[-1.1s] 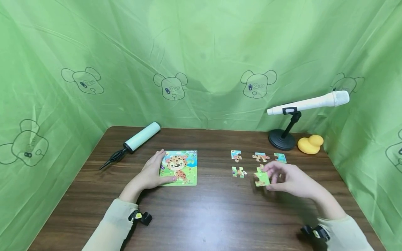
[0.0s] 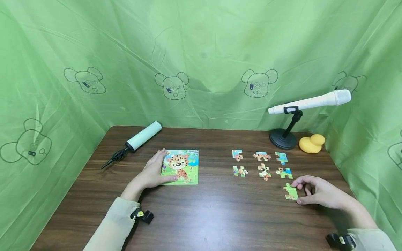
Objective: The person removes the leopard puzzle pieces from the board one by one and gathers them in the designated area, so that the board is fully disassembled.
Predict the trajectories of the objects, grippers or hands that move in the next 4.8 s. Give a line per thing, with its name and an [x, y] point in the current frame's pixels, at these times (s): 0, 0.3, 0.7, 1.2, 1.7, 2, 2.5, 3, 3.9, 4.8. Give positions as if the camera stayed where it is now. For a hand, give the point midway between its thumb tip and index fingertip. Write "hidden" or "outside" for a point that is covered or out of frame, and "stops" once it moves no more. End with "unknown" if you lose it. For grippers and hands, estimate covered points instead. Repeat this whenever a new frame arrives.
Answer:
right hand: [297, 196] [298, 196] [290, 187] [232, 169] [190, 169] [182, 172] [180, 178] stops

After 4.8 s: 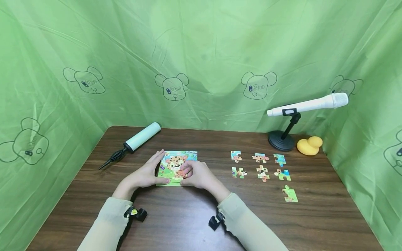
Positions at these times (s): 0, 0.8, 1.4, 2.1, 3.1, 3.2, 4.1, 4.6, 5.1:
orange and green leopard body puzzle piece: [178, 177] [178, 175] [223, 166] [266, 190] [267, 193] stops
right hand: [179, 179] [181, 175] [224, 168] [269, 193] [270, 196] [267, 193] [189, 173] [169, 179] [168, 181]

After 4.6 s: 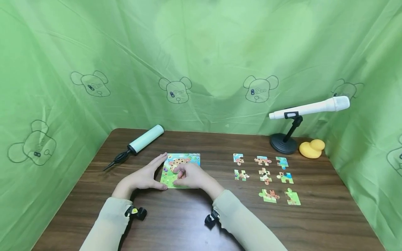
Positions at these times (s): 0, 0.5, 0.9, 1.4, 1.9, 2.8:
green grass corner puzzle piece: [167, 180] [167, 180] [167, 180] [168, 179] [180, 178] [235, 190]
right hand: [172, 180] [171, 183] [172, 182] [170, 182] [183, 180] [239, 194]

